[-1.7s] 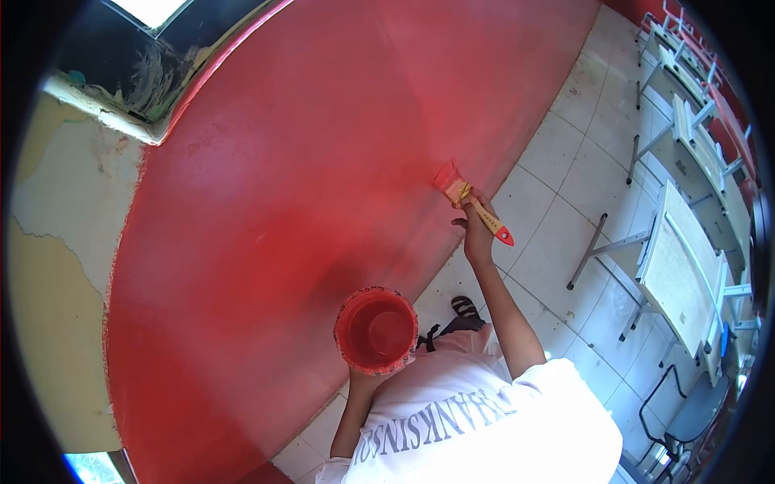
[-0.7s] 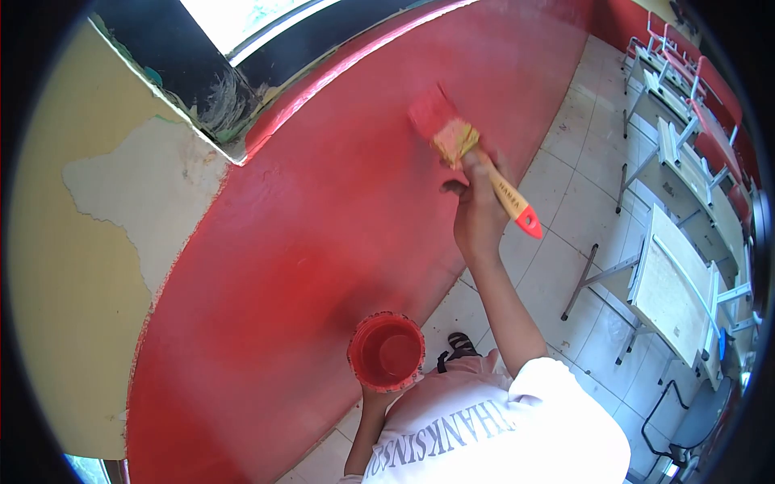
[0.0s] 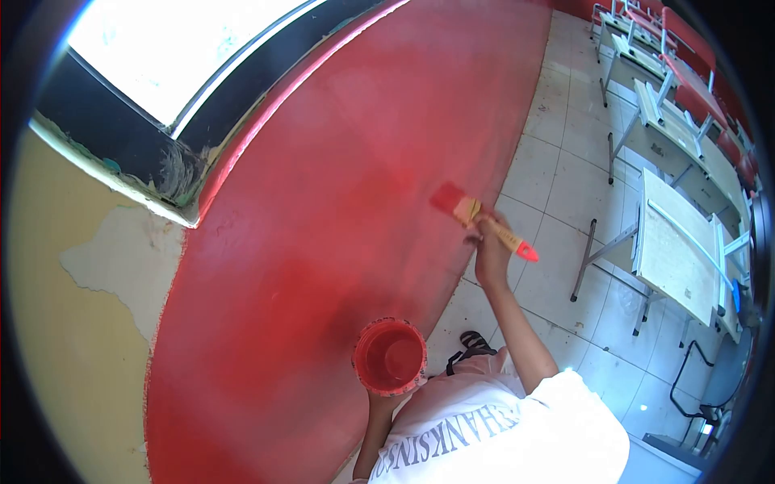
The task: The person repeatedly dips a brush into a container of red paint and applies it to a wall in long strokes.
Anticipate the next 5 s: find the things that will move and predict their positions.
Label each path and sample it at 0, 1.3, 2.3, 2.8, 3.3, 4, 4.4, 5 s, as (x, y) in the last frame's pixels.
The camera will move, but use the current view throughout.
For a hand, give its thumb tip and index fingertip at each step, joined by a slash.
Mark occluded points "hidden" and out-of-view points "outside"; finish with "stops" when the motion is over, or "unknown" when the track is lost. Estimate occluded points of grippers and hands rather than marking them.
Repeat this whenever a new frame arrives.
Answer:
wooden paintbrush with red tip: (480, 218) (502, 176) (475, 172) (495, 237) (513, 271) outside outside outside
red plastic paint container: (390, 356) (405, 349) hidden hidden hidden (420, 479) outside outside
left hand: (422, 377)/(382, 337) (438, 365)/(401, 326) unknown
right hand: (479, 218)/(478, 208) (502, 176)/(500, 166) (475, 171)/(473, 163) (494, 236)/(494, 229) (518, 270)/(511, 259) outside outside outside

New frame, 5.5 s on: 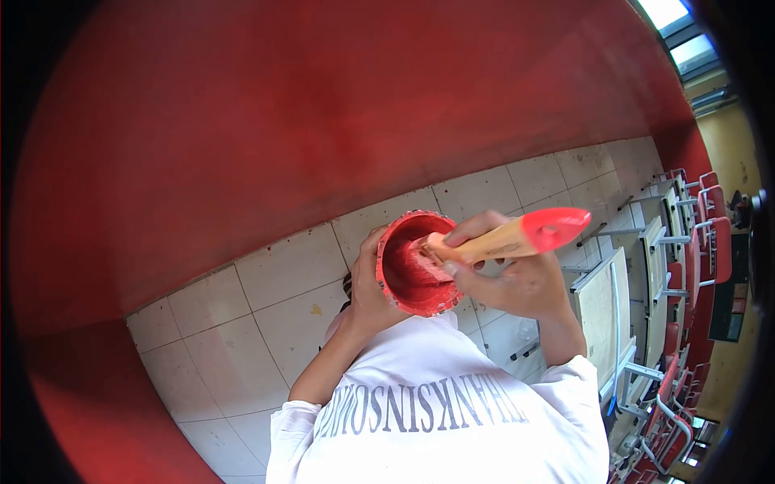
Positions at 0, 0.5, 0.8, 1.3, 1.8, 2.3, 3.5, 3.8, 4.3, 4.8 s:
wooden paintbrush with red tip: (475, 248) (525, 224) (566, 242) (558, 273) (561, 263) (534, 251) (521, 170) (555, 127) (558, 99) (600, 58)
red plastic paint container: (420, 263) (438, 254) (439, 248) (432, 248) (426, 237) (423, 234) (432, 163) (432, 128) (476, 94) (449, 94)
left hand: (441, 292)/(400, 226) (459, 287)/(417, 217) (461, 283)/(420, 212) (461, 285)/(408, 212) (458, 277)/(407, 205) (452, 270)/(397, 201) (467, 195)/(426, 136) (463, 163)/(427, 116) (499, 125)/(475, 84) (466, 124)/(449, 81)
right hand: (454, 264)/(456, 249) (519, 232)/(525, 206) (565, 259)/(592, 230) (527, 296)/(560, 275) (536, 279)/(568, 261) (530, 269)/(558, 247) (510, 181)/(524, 167) (539, 131)/(554, 120) (556, 100)/(557, 93) (608, 64)/(605, 56)

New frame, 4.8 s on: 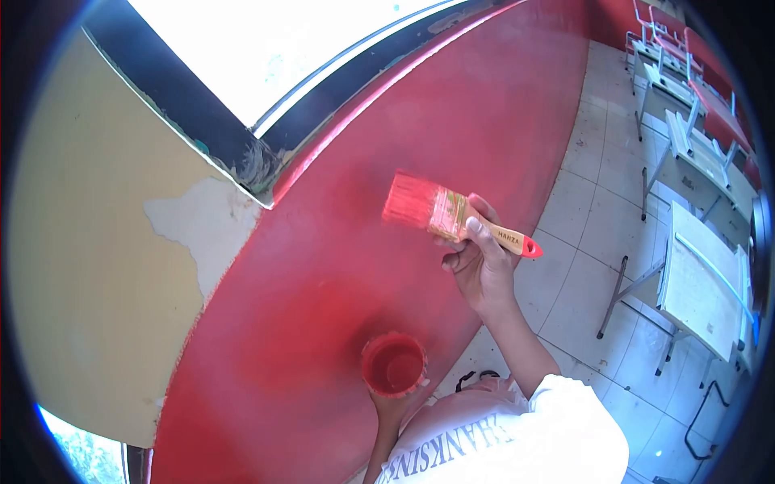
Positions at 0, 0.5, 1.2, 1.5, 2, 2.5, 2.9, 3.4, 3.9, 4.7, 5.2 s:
wooden paintbrush with red tip: (464, 219) (442, 171) (469, 262) (479, 284) (490, 280) (474, 246) (447, 164) (496, 130) (444, 150) (496, 260) (453, 124)
red plastic paint container: (394, 364) (377, 375) (381, 376) (384, 378) (387, 381) (385, 381) (385, 377) (386, 376) (387, 377) (397, 375) (391, 376)
left hand: (424, 377)/(387, 349) (410, 386)/(365, 360) (413, 393)/(370, 362) (413, 394)/(376, 364) (412, 394)/(383, 369) (408, 392)/(382, 368) (410, 391)/(383, 369) (413, 392)/(379, 363) (415, 391)/(382, 362) (421, 390)/(393, 361) (418, 396)/(388, 362)
right hand: (475, 221)/(469, 195) (451, 176)/(457, 150) (464, 264)/(469, 250) (476, 285)/(482, 274) (484, 280)/(491, 268) (463, 245)/(469, 230) (426, 164)/(430, 151) (495, 126)/(496, 112) (447, 150)/(450, 134) (495, 256)/(503, 244) (454, 123)/(456, 103)

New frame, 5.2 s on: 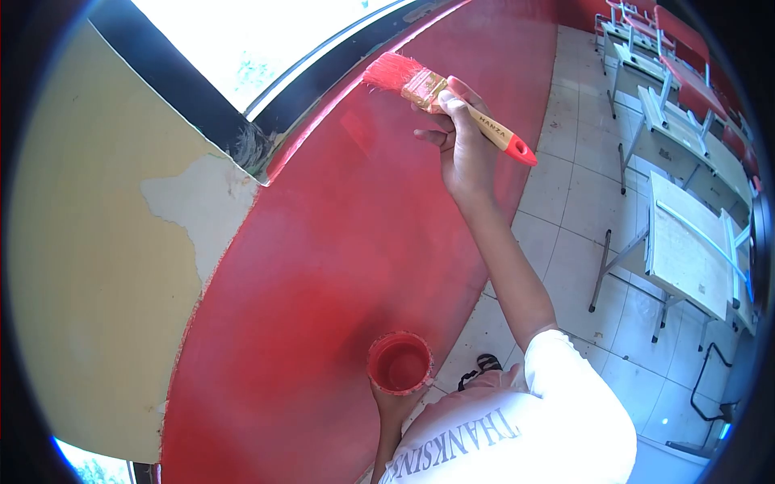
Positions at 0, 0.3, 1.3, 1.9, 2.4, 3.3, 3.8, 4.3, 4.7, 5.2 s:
wooden paintbrush with red tip: (448, 102) (458, 162) (431, 133) (444, 186) (467, 253) (453, 140) (450, 172) (458, 216) (467, 236) (468, 255)
red plastic paint container: (400, 363) (400, 362) (403, 361) (398, 361) (377, 365) (388, 370) (388, 370) (383, 377) stops
right hand: (451, 100)/(449, 83) (457, 161)/(457, 148) (434, 131)/(437, 113) (445, 185)/(445, 170) (463, 253)/(465, 244) (458, 144)/(455, 119) (449, 169)/(448, 153) (457, 215)/(455, 203) (466, 234)/(462, 226) (466, 254)/(464, 247)

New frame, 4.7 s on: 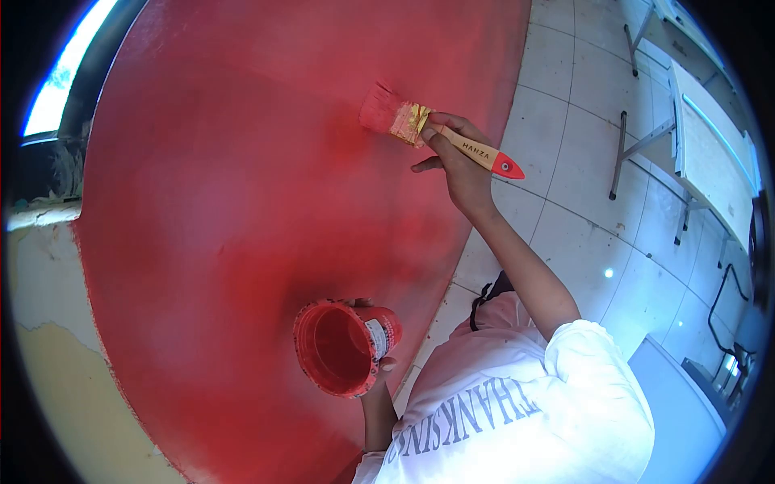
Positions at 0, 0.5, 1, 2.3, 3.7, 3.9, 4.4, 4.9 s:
wooden paintbrush with red tip: (435, 131) (447, 153) (469, 171) (452, 139) (469, 141) (522, 194) (539, 239) (410, 444)
red plastic paint container: (344, 346) (347, 346) (347, 347) (351, 336) (352, 341) (352, 342) (362, 357) (364, 436)
left hand: (389, 342)/(358, 327) (390, 340)/(357, 322) (393, 344)/(356, 322) (396, 345)/(353, 318) (403, 350)/(355, 317) (406, 350)/(358, 316) (404, 379)/(363, 342) (393, 455)/(354, 418)
right hand: (430, 129)/(426, 116) (442, 153)/(441, 142) (464, 169)/(463, 158) (452, 139)/(450, 128) (473, 142)/(470, 135) (519, 191)/(517, 183) (538, 244)/(539, 229) (409, 456)/(408, 427)

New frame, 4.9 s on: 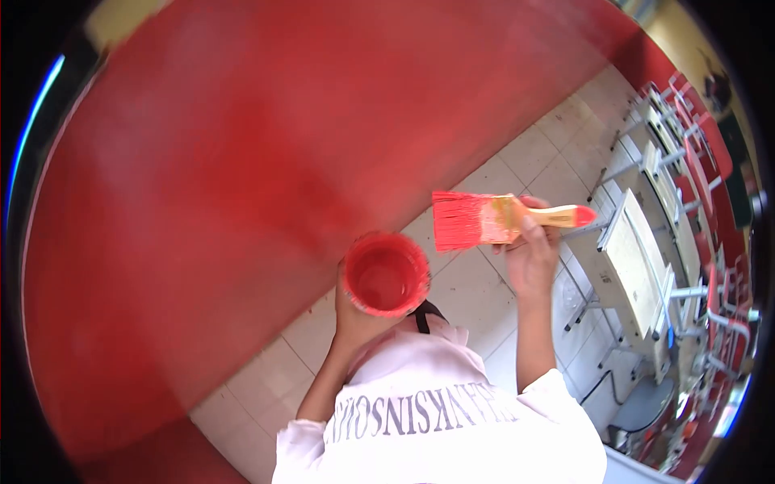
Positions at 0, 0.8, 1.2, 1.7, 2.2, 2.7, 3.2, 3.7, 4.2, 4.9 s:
wooden paintbrush with red tip: (515, 219) (362, 318) (359, 317) (401, 265) (462, 211) (566, 57) (549, 19) (500, 98) (480, 139) (501, 102)
red plastic paint container: (385, 275) (368, 314) (365, 315) (373, 296) (392, 227) (391, 144) (400, 134) (403, 140) (404, 143) (406, 147)
left hand: (417, 304)/(382, 249) (386, 335)/(350, 284) (389, 338)/(341, 283) (396, 325)/(352, 268) (414, 258)/(373, 205) (421, 182)/(389, 134) (438, 172)/(403, 128) (439, 178)/(402, 131) unknown
right hand: (523, 220)/(520, 199) (353, 329)/(345, 316) (352, 330)/(345, 315) (392, 272)/(394, 252) (483, 205)/(473, 194) (576, 61)/(573, 53) (557, 19)/(555, 18) (503, 92)/(502, 90) (479, 133)/(483, 131) (497, 92)/(498, 89)

